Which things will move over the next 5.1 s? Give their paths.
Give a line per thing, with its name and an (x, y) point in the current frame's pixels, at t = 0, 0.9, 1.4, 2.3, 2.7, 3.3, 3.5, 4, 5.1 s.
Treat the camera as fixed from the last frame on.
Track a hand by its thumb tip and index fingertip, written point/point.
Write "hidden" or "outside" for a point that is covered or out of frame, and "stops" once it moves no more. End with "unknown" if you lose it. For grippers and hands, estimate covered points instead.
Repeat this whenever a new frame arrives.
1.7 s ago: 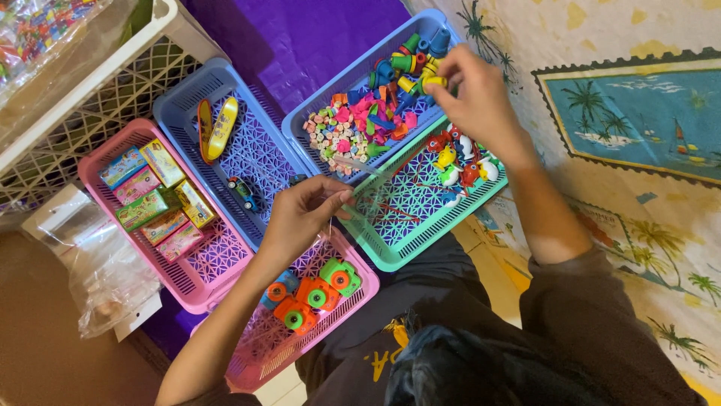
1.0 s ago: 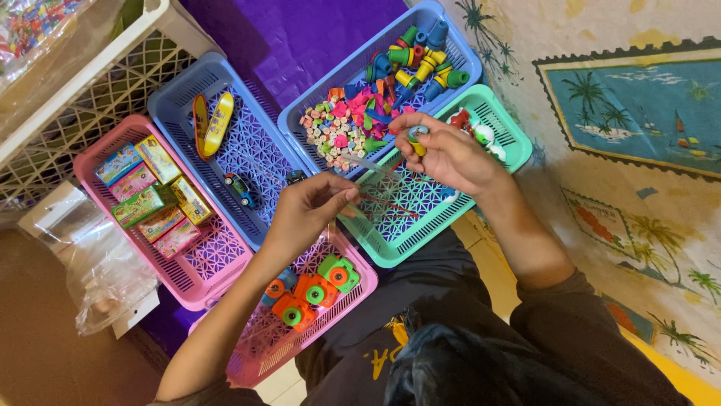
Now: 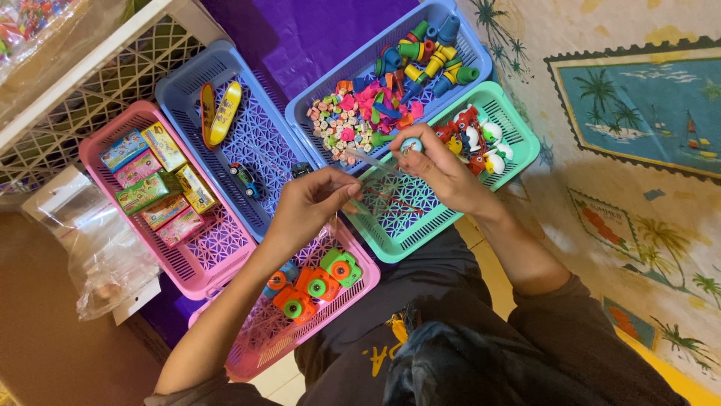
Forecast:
yellow toy stamp with green rim: (411, 148) (420, 153) (419, 165) (420, 185) (416, 186) (416, 188) (418, 189) (418, 188) (413, 199)
right hand: (411, 150)/(388, 142) (443, 146)/(404, 148) (440, 157)/(394, 158) (448, 176)/(386, 164) (437, 180)/(385, 171) (434, 184)/(388, 183) (442, 181)/(387, 181) (446, 179)/(385, 182) (412, 207)/(389, 202)

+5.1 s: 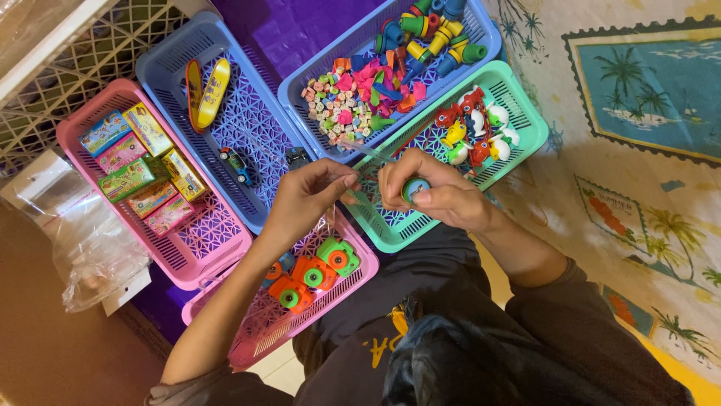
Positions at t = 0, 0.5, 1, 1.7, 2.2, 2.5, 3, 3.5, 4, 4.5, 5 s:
clear plastic bag: (366, 177) (366, 178) (369, 179) (367, 197) (367, 202) (363, 200) (367, 189) (367, 179) (364, 174) stops
yellow toy stamp with green rim: (417, 191) (418, 189) (421, 147) (381, 176) (369, 194) (369, 199) (379, 208) (378, 200) (376, 195) stops
blue toy stamp with yellow rim: (448, 63) (448, 63) (448, 63) (448, 63) (448, 63) (448, 63) (448, 63) (448, 63) (450, 69) (451, 74) (452, 80)
left hand: (353, 182)/(359, 179) (353, 182)/(359, 180) (355, 187)/(360, 184) (368, 197)/(372, 180) (373, 206)/(376, 180) (371, 214)/(371, 173) (374, 212)/(378, 186) (363, 204)/(373, 186) (361, 197)/(370, 183) stops
right hand: (415, 199)/(391, 193) (404, 193)/(389, 202) (415, 157)/(427, 127) (386, 194)/(373, 167) (375, 196)/(364, 193) (379, 189)/(370, 191) (382, 198)/(370, 200) (465, 57)/(462, 46) (441, 68)/(450, 57) (424, 83)/(421, 81) (431, 89)/(429, 63)

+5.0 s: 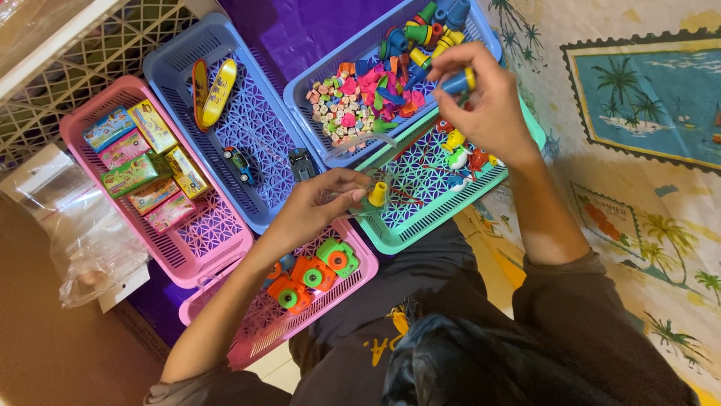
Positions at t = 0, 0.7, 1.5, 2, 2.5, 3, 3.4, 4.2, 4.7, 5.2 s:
blue toy stamp with yellow rim: (457, 82) (413, 148) (435, 147) (436, 152) (437, 160) (438, 162) (436, 167) (433, 174) (435, 163) (396, 162)
right hand: (435, 92)/(435, 66) (396, 159)/(396, 143) (416, 156)/(413, 129) (419, 156)/(421, 137) (425, 169)/(419, 151) (464, 170)/(429, 153) (464, 179)/(428, 158) (422, 183)/(419, 170) (435, 156)/(430, 155) (397, 165)/(384, 140)

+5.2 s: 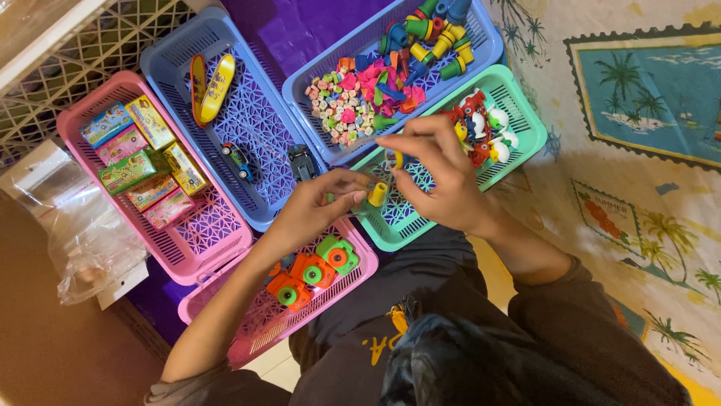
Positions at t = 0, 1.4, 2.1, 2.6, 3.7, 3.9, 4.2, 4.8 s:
clear plastic bag: (370, 175) (371, 188) (367, 181) (351, 183) (338, 153) (331, 160) (334, 172) (290, 211)
yellow toy stamp with green rim: (377, 194) (378, 206) (382, 212) (384, 203) (363, 178) (355, 186) (356, 198) (314, 236)
blue toy stamp with yellow rim: (397, 159) (383, 181) (378, 183) (351, 198) (343, 192) (335, 197) (337, 208) (294, 249)
left hand: (364, 191)/(372, 176) (371, 211)/(378, 187) (362, 203)/(372, 185) (364, 204)/(369, 168) (335, 189)/(328, 152) (330, 193)/(319, 155) (330, 207)/(321, 171) (237, 212)/(251, 202)
right hand: (398, 161)/(384, 136) (375, 185)/(385, 177) (405, 180)/(390, 150) (373, 186)/(367, 159) (365, 188)/(374, 140) (358, 191)/(368, 147) (357, 180)/(359, 172) (328, 206)/(326, 165)

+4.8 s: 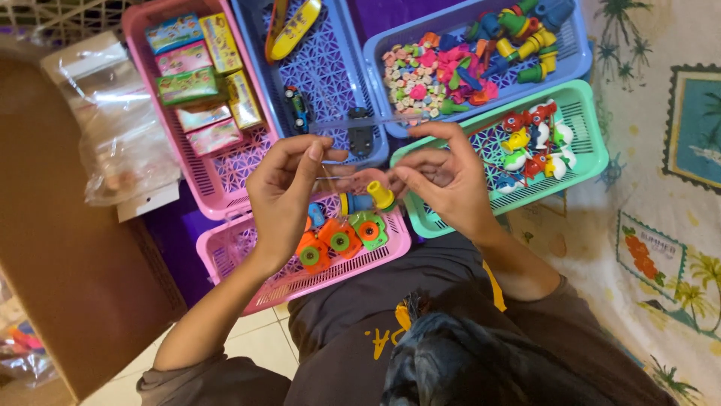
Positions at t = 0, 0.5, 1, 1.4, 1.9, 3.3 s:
clear plastic bag: (363, 164) (310, 238) (273, 257) (264, 263) (247, 272) (177, 329)
yellow toy stamp with green rim: (381, 195) (314, 253) hidden hidden hidden (177, 349)
blue toy stamp with yellow rim: (356, 203) (301, 260) hidden hidden hidden (165, 373)
left hand: (316, 148)/(329, 143) (297, 215)/(302, 199) (282, 242)/(285, 226) (270, 255)/(270, 238) (252, 260)/(253, 245) (102, 360)/(101, 346)
right hand: (398, 170)/(409, 128) (325, 213)/(321, 213) (278, 232)/(273, 238) (266, 232)/(262, 241) (244, 246)/(240, 252) (271, 207)/(264, 213)

